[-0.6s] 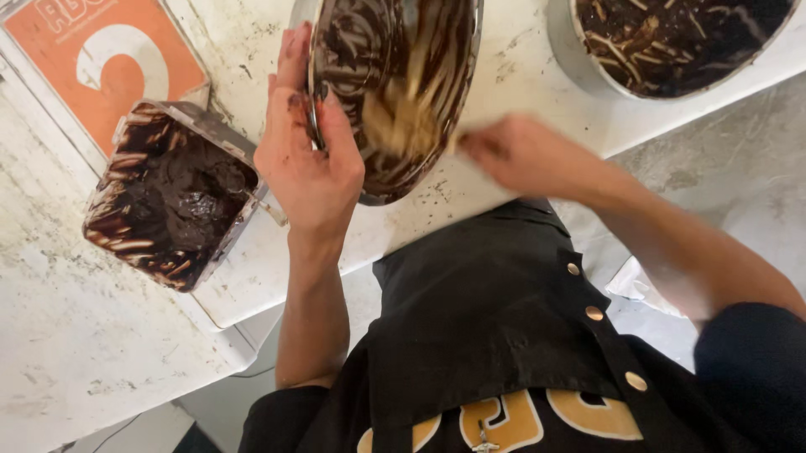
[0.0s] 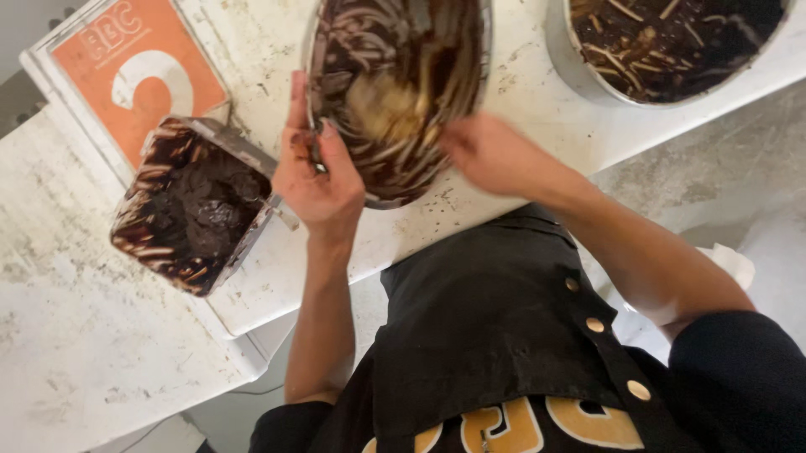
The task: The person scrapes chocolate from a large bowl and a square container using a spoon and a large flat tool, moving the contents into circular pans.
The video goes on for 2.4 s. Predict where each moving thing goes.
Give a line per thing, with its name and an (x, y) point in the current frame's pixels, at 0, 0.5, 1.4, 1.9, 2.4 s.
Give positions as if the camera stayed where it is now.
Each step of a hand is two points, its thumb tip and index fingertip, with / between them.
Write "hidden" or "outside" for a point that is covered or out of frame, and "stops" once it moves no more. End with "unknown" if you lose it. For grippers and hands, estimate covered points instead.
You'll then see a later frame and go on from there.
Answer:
large chocolate-coated metal bowl: (398, 81) (372, 62) (382, 91) (378, 99) (393, 92)
chocolate-covered spoon: (398, 118) (386, 110) (422, 85) (423, 76) (440, 77)
left hand: (326, 122)/(297, 79) (306, 124)/(281, 87) (323, 165)/(293, 126) (328, 174)/(299, 146) (341, 181)/(315, 158)
right hand: (444, 146)/(440, 150) (449, 135)/(444, 144) (469, 143)/(464, 91) (466, 97)/(460, 92) (477, 88)/(488, 95)

